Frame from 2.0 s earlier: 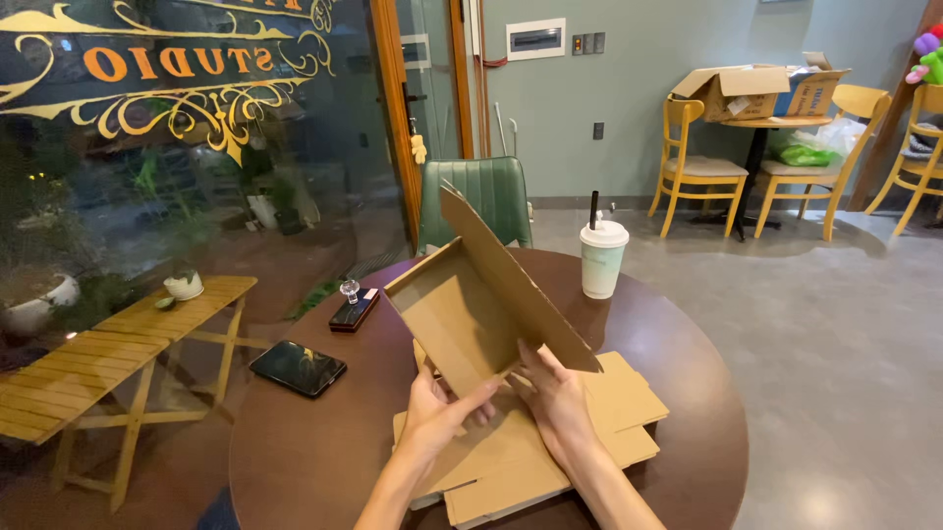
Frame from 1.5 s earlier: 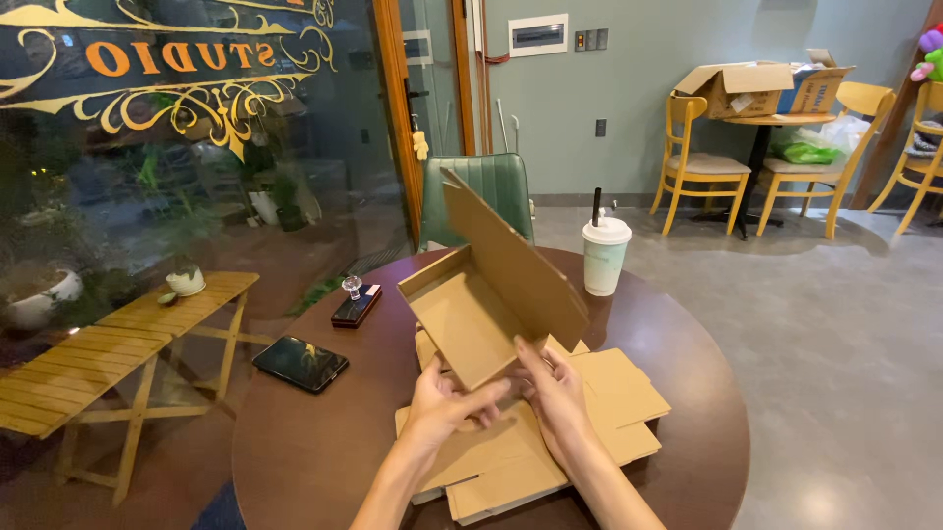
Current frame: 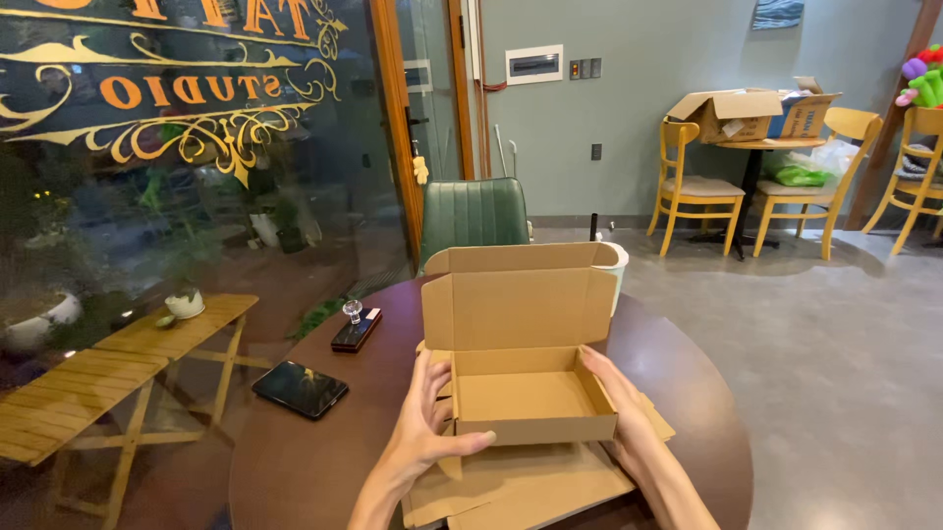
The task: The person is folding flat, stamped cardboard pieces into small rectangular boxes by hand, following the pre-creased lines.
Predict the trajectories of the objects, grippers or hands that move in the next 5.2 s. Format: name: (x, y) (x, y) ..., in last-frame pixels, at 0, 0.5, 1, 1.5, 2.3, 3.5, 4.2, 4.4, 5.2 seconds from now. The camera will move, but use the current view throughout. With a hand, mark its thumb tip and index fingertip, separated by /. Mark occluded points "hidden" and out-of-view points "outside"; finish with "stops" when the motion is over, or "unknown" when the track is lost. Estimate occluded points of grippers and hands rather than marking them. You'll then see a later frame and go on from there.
folded brown cardboard box: (525, 368) (535, 370) (526, 375) (533, 381) (527, 414) (511, 402) stops
left hand: (488, 437)/(439, 341) (494, 413)/(469, 350) (495, 409)/(467, 362) (499, 413)/(471, 351) (497, 431)/(455, 383) (476, 401)/(435, 372) (476, 403)/(434, 364) (469, 395)/(415, 350) (461, 392)/(430, 352)
right hand: (586, 355)/(572, 345) (612, 350)/(595, 346) (604, 356)/(583, 356) (620, 360)/(602, 365) (616, 365)/(628, 409) (561, 413)/(575, 368) (571, 408)/(598, 352) (571, 406)/(592, 350) (577, 401)/(594, 363)

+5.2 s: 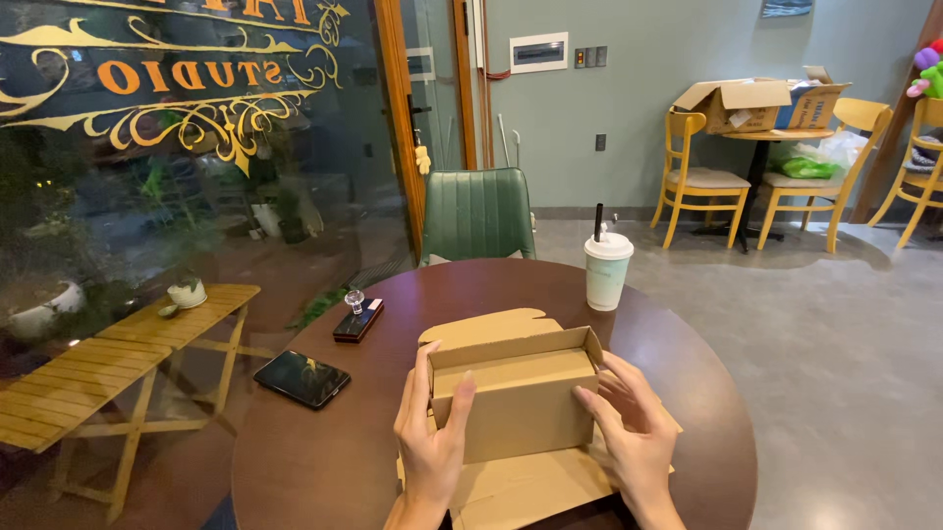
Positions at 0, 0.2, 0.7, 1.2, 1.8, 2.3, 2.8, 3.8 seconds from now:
left hand: (465, 383)/(434, 343) (467, 384)/(429, 341) (465, 381)/(421, 335) (462, 380)/(416, 329) (459, 379)/(425, 332) (466, 382)/(424, 335) (469, 385)/(447, 358) (476, 387)/(453, 388)
right hand: (582, 394)/(600, 355) (584, 394)/(600, 353) (582, 393)/(595, 343) (579, 391)/(595, 334) (577, 390)/(589, 335) (601, 353)/(592, 331) (600, 356)/(586, 332) (591, 394)/(601, 388)

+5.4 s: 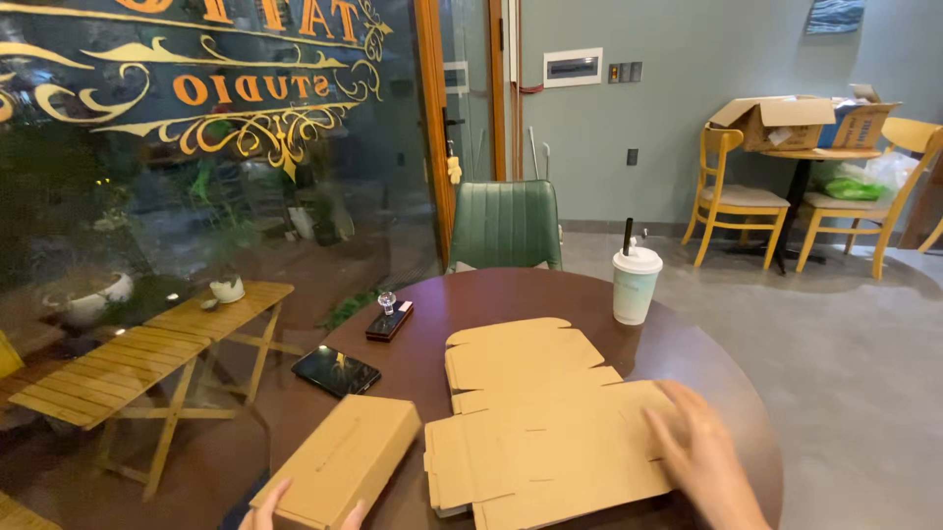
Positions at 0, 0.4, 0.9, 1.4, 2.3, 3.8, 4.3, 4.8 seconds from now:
left hand: (357, 501)/(284, 481) (397, 487)/(347, 451) (523, 524)/(486, 453) (529, 513)/(486, 456) (474, 485)/(487, 459) (430, 319)/(431, 328) (456, 337)/(450, 335) (454, 372)/(443, 379)
right hand: (648, 419)/(655, 384) (609, 457)/(592, 430) (535, 523)/(520, 459) outside/(562, 508) (684, 364)/(680, 369) (695, 410)/(680, 391) (678, 398)/(688, 372) (546, 449)/(530, 414)

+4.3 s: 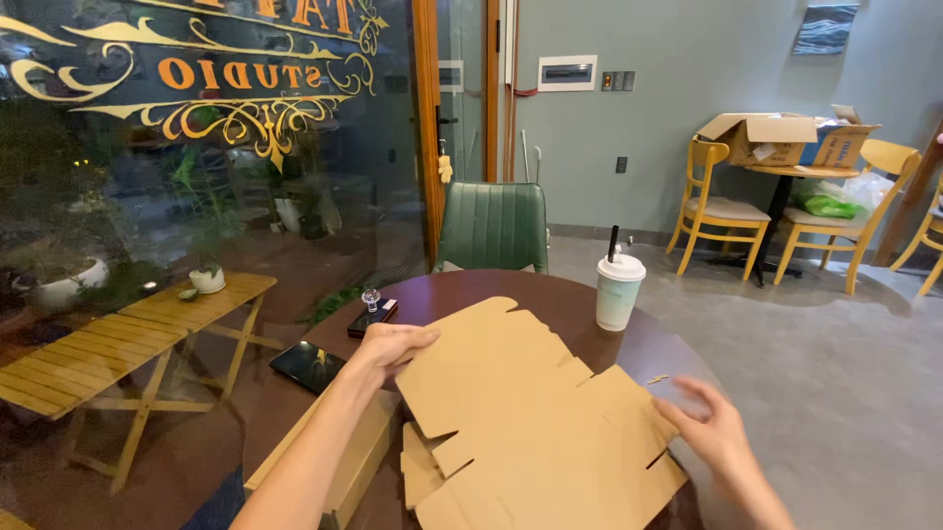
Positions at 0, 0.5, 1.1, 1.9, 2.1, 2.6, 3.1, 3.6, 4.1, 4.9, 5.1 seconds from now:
flat die-cut cardboard sheet: (530, 424) (521, 426) (504, 431) (499, 418) (500, 417) (505, 423) (518, 418) (499, 421) (524, 387) (512, 415) (515, 416)
left hand: (441, 336)/(434, 334) (438, 371)/(426, 377) (428, 357)/(412, 353) (445, 312)/(450, 329) (449, 325)/(443, 312) (454, 347)/(434, 351) (434, 359)/(443, 370) (448, 360)/(450, 359) (460, 353)/(458, 367) (451, 383)/(459, 396) (443, 388)/(452, 381)
right hand: (656, 403)/(667, 378) (525, 450)/(511, 415) (509, 334)/(520, 316) (541, 312)/(541, 315) (544, 312)/(540, 315) (558, 336)/(577, 327) (562, 352)/(592, 320) (558, 374)/(538, 333) (579, 314)/(600, 286) (572, 391)/(553, 350) (578, 374)/(571, 357)

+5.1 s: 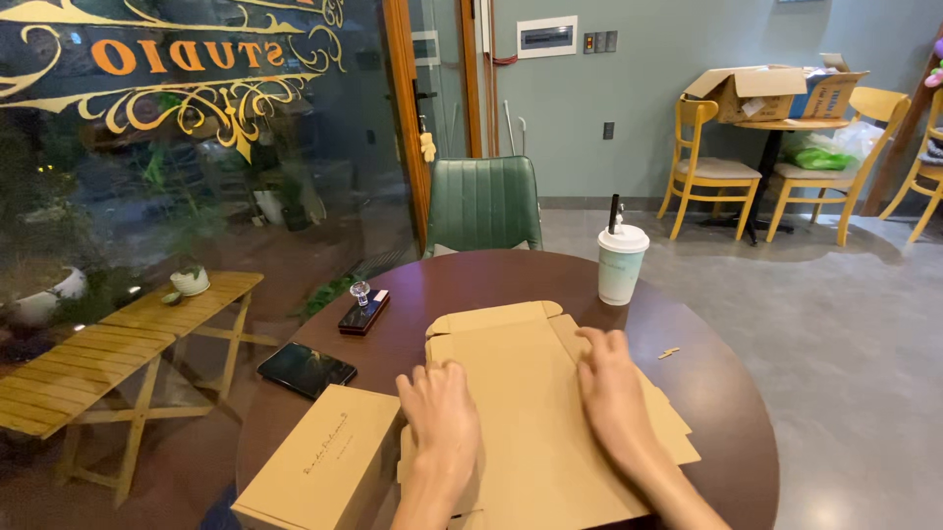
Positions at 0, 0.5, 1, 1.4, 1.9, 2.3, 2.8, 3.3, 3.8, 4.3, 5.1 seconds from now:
flat die-cut cardboard sheet: (523, 412) (535, 410) (533, 416) (537, 417) (539, 419) (540, 420) (528, 428) (534, 423) (545, 422) (543, 424) (538, 428)
left hand: (443, 389)/(453, 381) (571, 443)/(541, 395) (596, 465)/(574, 409) (601, 464)/(577, 410) (600, 466)/(576, 412) (598, 465)/(575, 411) (430, 494)/(381, 485) (455, 482)/(429, 461) (503, 477)/(488, 428) (470, 475)/(459, 425) outside/(485, 487)
right hand: (589, 364)/(580, 346) (672, 439)/(705, 422) (655, 448)/(709, 419) (647, 448)/(678, 423) (671, 448)/(685, 414) (657, 456)/(638, 422) (606, 483)/(603, 437) (569, 506)/(556, 453) (567, 507)/(552, 458) (569, 505)/(553, 458) (585, 526)/(566, 515)

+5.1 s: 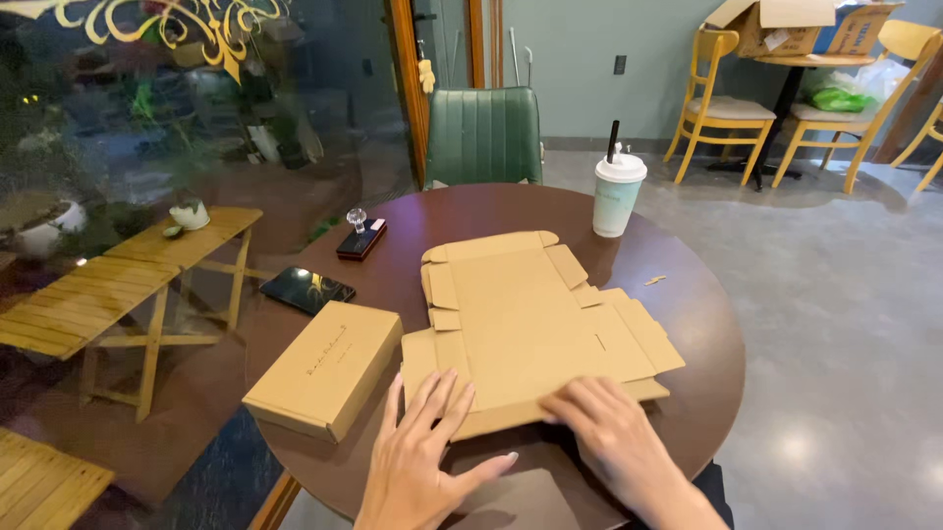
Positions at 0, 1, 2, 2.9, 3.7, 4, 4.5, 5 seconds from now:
flat die-cut cardboard sheet: (523, 333) (527, 335) (514, 338) (521, 330) (528, 346) (528, 345) (526, 355) (518, 331)
left hand: (505, 453)/(472, 382) (485, 438)/(484, 431) (438, 281)/(418, 270) (472, 273)/(461, 259) (469, 317)/(483, 296) (436, 331)/(474, 299) (475, 335)/(486, 313) (459, 309)/(452, 295)
right hand: (560, 413)/(544, 406) (651, 398)/(662, 374) (544, 351)/(539, 328) (499, 348)/(498, 311) (509, 350)/(503, 331) (512, 349)/(505, 336) (507, 356)/(502, 337) (502, 401)/(501, 367)

